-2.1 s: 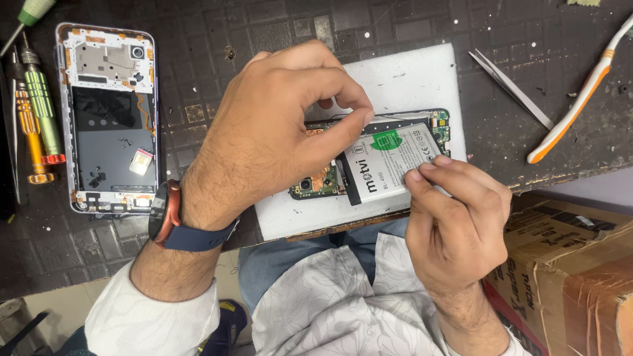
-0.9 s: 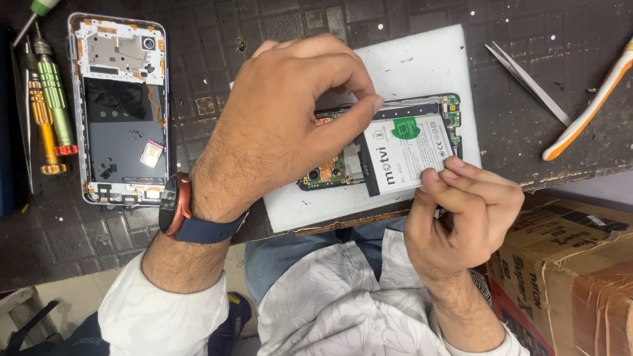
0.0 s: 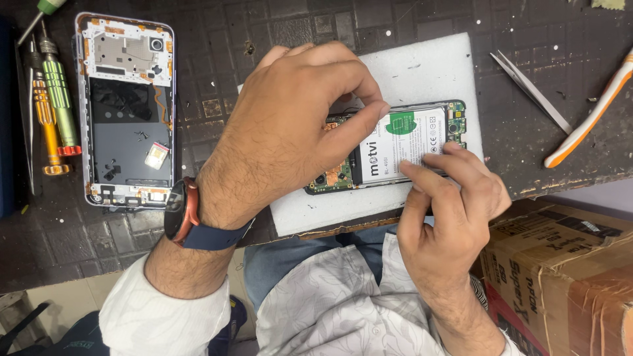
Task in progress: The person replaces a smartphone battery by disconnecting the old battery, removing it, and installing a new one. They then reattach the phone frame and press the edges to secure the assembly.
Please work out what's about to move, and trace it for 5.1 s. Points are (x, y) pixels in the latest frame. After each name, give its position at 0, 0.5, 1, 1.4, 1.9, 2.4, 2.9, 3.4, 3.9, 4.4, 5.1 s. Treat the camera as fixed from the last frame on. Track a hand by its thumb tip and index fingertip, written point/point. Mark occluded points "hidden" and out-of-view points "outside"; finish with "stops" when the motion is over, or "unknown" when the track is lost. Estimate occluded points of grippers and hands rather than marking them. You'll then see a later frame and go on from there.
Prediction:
silver metal tweezers: (534, 94) (534, 94) (534, 94) (534, 94) (534, 94) (525, 85) (586, 81) (503, 14) (520, 12) (495, 84) (449, 110)
left hand: (384, 116)/(369, 107) (383, 120)/(374, 105) (349, 86)/(346, 74) (332, 110)/(336, 103) (335, 127)/(336, 118) (343, 132)/(349, 118) (323, 127)/(334, 118) (339, 118)/(335, 113) (339, 105)/(340, 99) (336, 102)/(337, 96) (340, 106)/(337, 102)
right hand: (422, 183)/(405, 168) (399, 194)/(403, 171) (393, 129)/(373, 101) (391, 117)/(378, 93) (386, 107)/(383, 94) (539, 91)/(547, 79) (617, 79)/(592, 82) (501, 63)/(511, 74) (495, 82)/(495, 45) (421, 92)/(449, 84) (380, 113)/(402, 108)

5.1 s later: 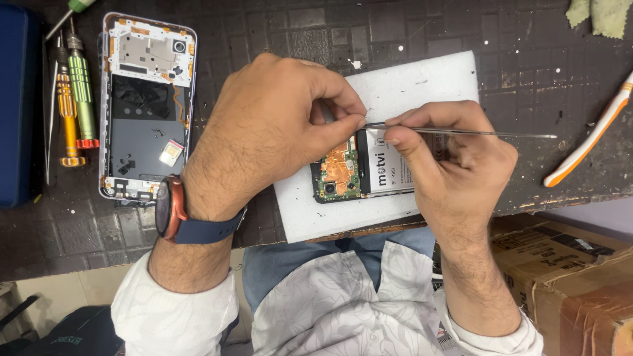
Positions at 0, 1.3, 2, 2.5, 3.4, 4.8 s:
silver metal tweezers: (461, 132) (466, 131) (476, 128) (482, 128) (512, 91) (531, 101)
right hand: (393, 129)/(414, 125) (393, 119)/(416, 125) (403, 123)/(423, 119) (413, 117)/(430, 117) (442, 101)/(460, 95) (489, 94)/(503, 104)

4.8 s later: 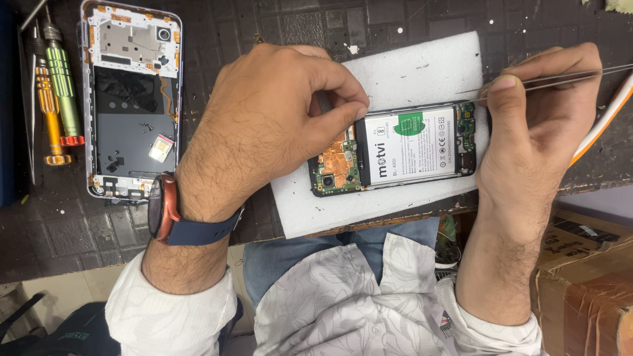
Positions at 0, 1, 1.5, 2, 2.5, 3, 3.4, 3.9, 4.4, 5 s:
silver metal tweezers: (549, 81) (588, 71) (596, 104) (582, 103) (587, 105) (586, 110) (581, 115) (589, 118) (580, 124) (588, 131)
left hand: (361, 106)/(353, 102) (364, 104)/(355, 100) (427, 150)/(450, 104) (432, 145)/(450, 104) (429, 144)/(460, 104) (429, 141)/(456, 106) stops
right hand: (501, 74)/(517, 85) (540, 71)/(532, 79) (513, 93)/(529, 95) (506, 88)/(516, 98) (504, 97)/(523, 98) (515, 98)/(533, 104) (510, 93)/(526, 107) (523, 97)/(542, 106) (505, 100)/(526, 111) (517, 104)/(542, 108)

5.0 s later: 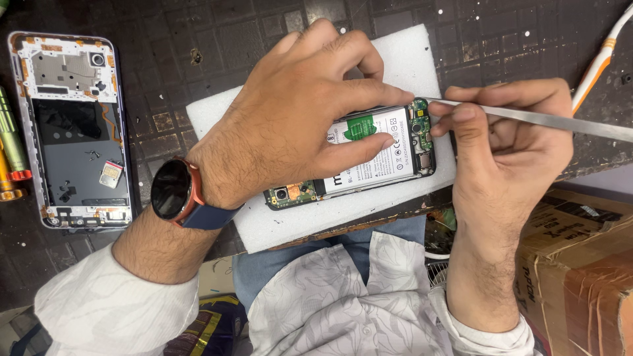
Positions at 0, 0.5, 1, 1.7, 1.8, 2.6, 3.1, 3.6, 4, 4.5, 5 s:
silver metal tweezers: (536, 118) (530, 137) (531, 129) (516, 162) (517, 163) (516, 166) (496, 187) (506, 182) (518, 167) (511, 163) (527, 163)
right hand: (465, 97)/(492, 98) (456, 110)/(490, 113) (455, 109)/(491, 111) (448, 128)/(487, 140) (449, 127)/(487, 145) (446, 127)/(490, 147) (437, 136)/(476, 163) (452, 134)/(498, 142) (450, 129)/(487, 137) (444, 126)/(480, 139) (465, 122)/(505, 133)

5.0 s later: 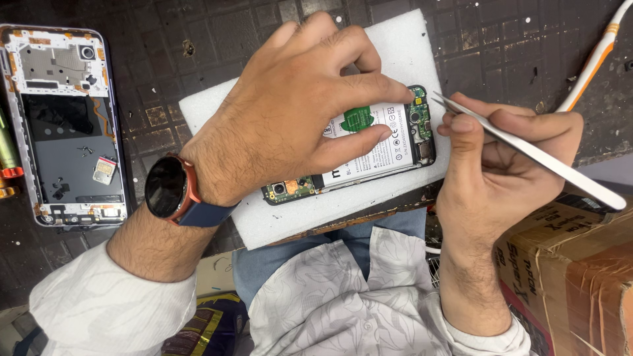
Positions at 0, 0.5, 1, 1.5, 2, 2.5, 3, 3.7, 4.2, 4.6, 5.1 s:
silver metal tweezers: (527, 150) (522, 130) (517, 126) (514, 134) (531, 107) (522, 122) (514, 130) (502, 152) (493, 158) (493, 169) (514, 159)
left hand: (382, 139)/(405, 99) (380, 134)/(397, 89) (382, 132)/(397, 89) (382, 133)/(403, 89) (379, 134)/(403, 88) (381, 133)/(403, 87) (381, 133)/(403, 89) (384, 134)/(400, 82) (381, 135)/(400, 84) (379, 134)/(398, 86) (382, 129)/(396, 88)
right hand: (464, 110)/(505, 120) (456, 102)/(492, 110) (443, 99)/(478, 101) (444, 102)/(476, 115) (466, 91)/(487, 93) (444, 102)/(471, 105) (441, 98)/(463, 109) (433, 106)/(461, 113) (426, 112)/(457, 122) (432, 117)/(461, 129) (464, 108)/(491, 126)

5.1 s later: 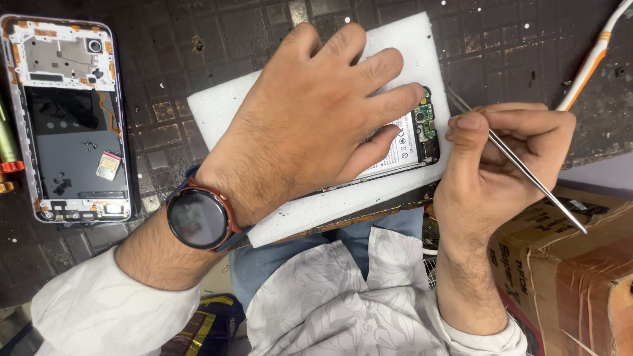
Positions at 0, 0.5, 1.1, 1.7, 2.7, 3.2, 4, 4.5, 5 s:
silver metal tweezers: (517, 161) (527, 142) (523, 130) (535, 136) (530, 134) (531, 136) (533, 139) stops
left hand: (389, 130)/(404, 90) (390, 131)/(405, 87) (395, 134)/(404, 83) (392, 136)/(410, 110) (393, 136)/(415, 99) (392, 137)/(412, 101) (395, 136)/(419, 93) (394, 136)/(416, 88) (387, 136)/(409, 100)
right hand: (469, 111)/(495, 129) (469, 106)/(486, 110) (450, 102)/(481, 103) (474, 102)/(497, 113) (471, 102)/(495, 113) (474, 104)/(498, 115) stops

